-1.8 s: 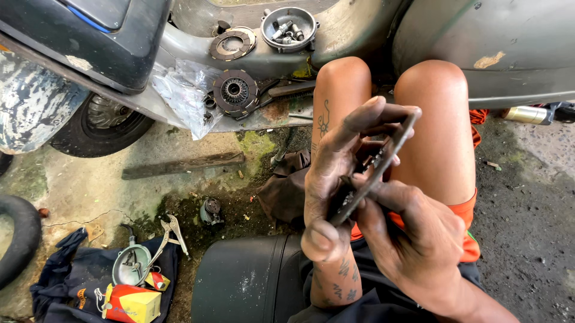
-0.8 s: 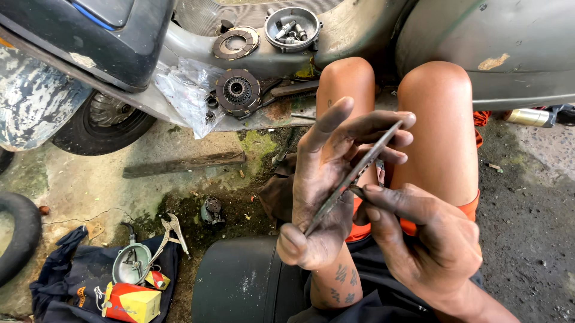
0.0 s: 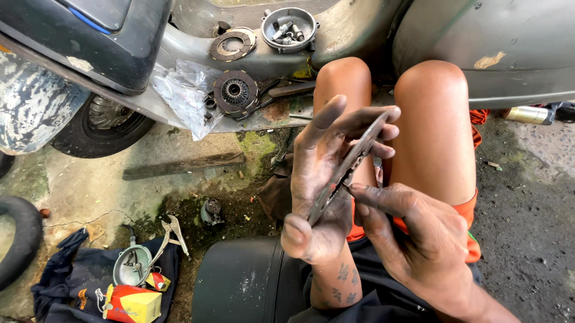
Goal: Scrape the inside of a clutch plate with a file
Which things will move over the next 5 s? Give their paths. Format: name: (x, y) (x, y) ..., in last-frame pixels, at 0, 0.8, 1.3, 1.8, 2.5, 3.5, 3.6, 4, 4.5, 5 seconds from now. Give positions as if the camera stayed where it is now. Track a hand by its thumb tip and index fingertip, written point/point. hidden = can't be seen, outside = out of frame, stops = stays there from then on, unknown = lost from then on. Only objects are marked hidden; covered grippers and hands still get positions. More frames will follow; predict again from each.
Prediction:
toothed metal clutch plate: (349, 169) (422, 165) (421, 159) (354, 159) (364, 161) (340, 166) (342, 164) (337, 152) (327, 152) (343, 159)
small dark flat file piece: (349, 189) (466, 74) (540, 61) (360, 182) (344, 176) (338, 190) (338, 188) (332, 177) (357, 174) (334, 171)
left hand: (293, 218)/(342, 104) (369, 183)/(414, 118) (358, 158)/(420, 109) (267, 190)/(368, 113) (296, 207)/(345, 102) (279, 221)/(331, 107) (280, 221)/(334, 105) (280, 198)/(328, 98) (240, 211)/(330, 102) (280, 212)/(340, 105)
right hand: (367, 205)/(362, 193) (490, 82)/(484, 76) (550, 81)/(558, 67) (373, 199)/(379, 180) (363, 195)/(364, 183) (356, 209)/(356, 194) (356, 206)/(354, 191) (348, 195)/(348, 181) (375, 189)/(375, 174) (350, 188)/(351, 177)

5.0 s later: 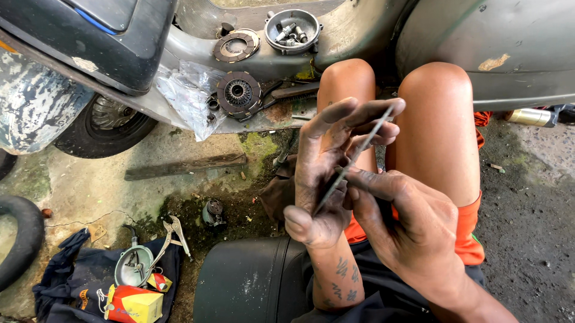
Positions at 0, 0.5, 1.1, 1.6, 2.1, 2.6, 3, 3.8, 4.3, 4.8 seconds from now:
toothed metal clutch plate: (353, 161) (359, 156) (351, 162) (348, 156) (323, 150) (341, 157) (335, 157) (319, 154) (337, 162) (335, 162)
small dark flat file piece: (341, 172) (343, 169) (349, 173) (344, 177) (378, 172) (342, 168) (338, 172) (354, 179) (344, 170) (351, 180)
left hand: (291, 213)/(350, 107) (305, 206)/(356, 105) (285, 207)/(352, 108) (290, 195)/(346, 106) (278, 197)/(328, 102) (298, 201)/(350, 106) (299, 195)/(340, 105) (277, 195)/(321, 99) (300, 193)/(345, 102) (308, 194)/(332, 104)
right hand: (358, 190)/(359, 179) (359, 186)/(357, 178) (366, 188)/(362, 175) (359, 194)/(357, 181) (398, 188)/(396, 176) (361, 189)/(360, 174) (354, 191)/(348, 176) (373, 196)/(371, 183) (358, 191)/(354, 176) (353, 194)/(346, 180)

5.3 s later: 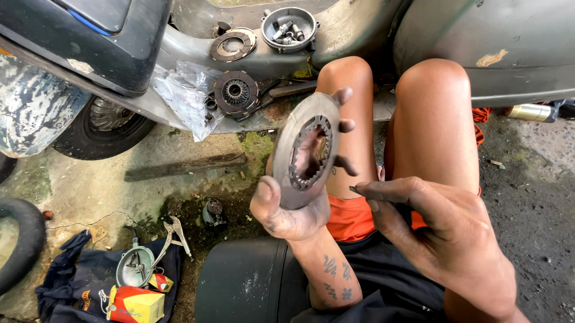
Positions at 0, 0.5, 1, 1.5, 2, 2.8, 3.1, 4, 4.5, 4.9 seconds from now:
toothed metal clutch plate: (307, 152) (323, 162) (333, 160) (325, 146) (394, 169) (376, 149) (361, 160) (335, 154) (353, 172) (357, 172)
small dark flat file piece: (353, 188) (341, 172) (339, 171) (441, 131) (443, 69) (523, 143) (365, 174) (356, 188) (338, 182) (337, 182)
left hand: (270, 179)/(326, 103) (282, 193)/(332, 112) (306, 192)/(340, 112) (267, 157)/(342, 118) (357, 186)/(405, 138) (305, 172)/(404, 110) (288, 209)/(374, 109) (279, 201)/(336, 98) (288, 237)/(350, 108) (299, 246)/(345, 105)
right hand: (375, 209)/(371, 193) (360, 193)/(355, 173) (358, 193)/(352, 178) (460, 136)/(462, 134) (459, 92)/(468, 76) (540, 153)/(545, 150) (382, 192)/(380, 171) (378, 210)/(366, 189) (358, 203)/(359, 190) (359, 206)/(362, 199)

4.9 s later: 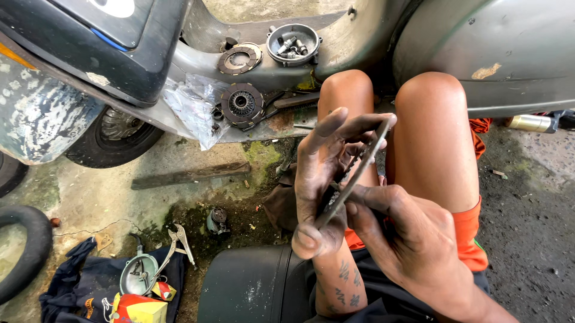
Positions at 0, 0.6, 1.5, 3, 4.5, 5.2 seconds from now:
toothed metal clutch plate: (353, 175) (343, 175) (337, 171) (338, 168) (319, 154) (341, 169)
small dark flat file piece: (336, 187) (338, 199) (338, 206) (339, 183) (341, 199) (346, 182)
left hand: (300, 241)/(342, 115) (289, 231)/(329, 115) (290, 226)/(321, 112) (280, 222)/(335, 108) (265, 197)/(318, 106) (275, 227)/(343, 117)
right hand: (357, 210)/(360, 203) (357, 217)/(354, 202) (359, 228)/(357, 206) (357, 203)/(357, 192) (360, 221)/(352, 208) (365, 199)/(362, 187)

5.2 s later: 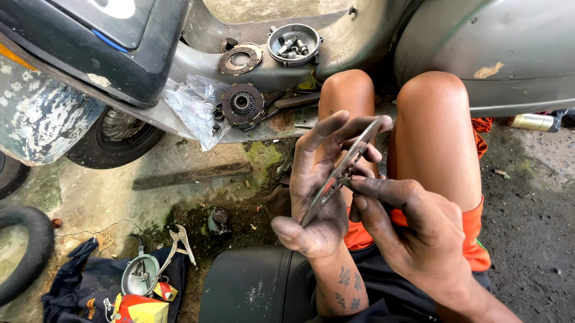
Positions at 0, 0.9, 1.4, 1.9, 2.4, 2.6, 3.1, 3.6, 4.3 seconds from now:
toothed metal clutch plate: (341, 171) (340, 162) (391, 156) (374, 178) (340, 182) (348, 179) (344, 168) (336, 179) (337, 165)
small dark flat file piece: (346, 183) (425, 156) (434, 150) (406, 173) (346, 191) (341, 189) (338, 190) (337, 192) (348, 194)
left hand: (275, 230)/(343, 119) (273, 195)/(348, 120) (321, 179)/(395, 121) (299, 203)/(381, 124) (265, 244)/(358, 131) (279, 239)/(359, 131) (285, 220)/(333, 116) (272, 228)/(331, 126) (276, 211)/(333, 119)
right hand: (365, 200)/(363, 188) (431, 167)/(437, 148) (440, 155)/(439, 144) (421, 178)/(415, 167) (359, 204)/(361, 193) (357, 201)/(358, 193) (355, 202)/(350, 196) (352, 205)/(349, 194) (368, 209)/(359, 204)

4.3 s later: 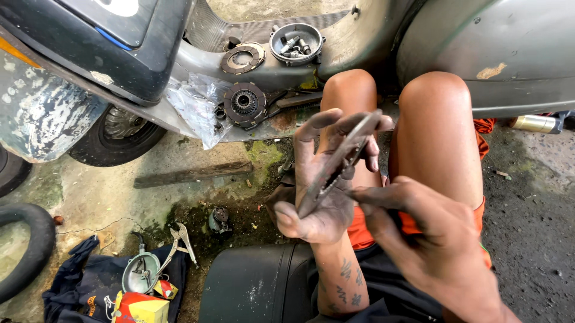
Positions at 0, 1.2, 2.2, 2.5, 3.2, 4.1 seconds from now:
toothed metal clutch plate: (340, 164) (348, 166) (344, 179) (352, 171) (341, 158) (423, 161)
small dark flat file piece: (349, 193) (343, 177) (360, 181) (352, 180) (347, 181) (507, 58)
left hand: (278, 209)/(336, 118) (292, 224)/(351, 128) (271, 237)/(351, 135) (280, 235)/(353, 134) (296, 198)/(341, 124) (367, 189)/(421, 132)
right hand: (370, 208)/(360, 203) (357, 190)/(352, 183) (377, 196)/(377, 180) (369, 191)/(366, 179) (363, 195)/(356, 189) (515, 78)/(522, 69)

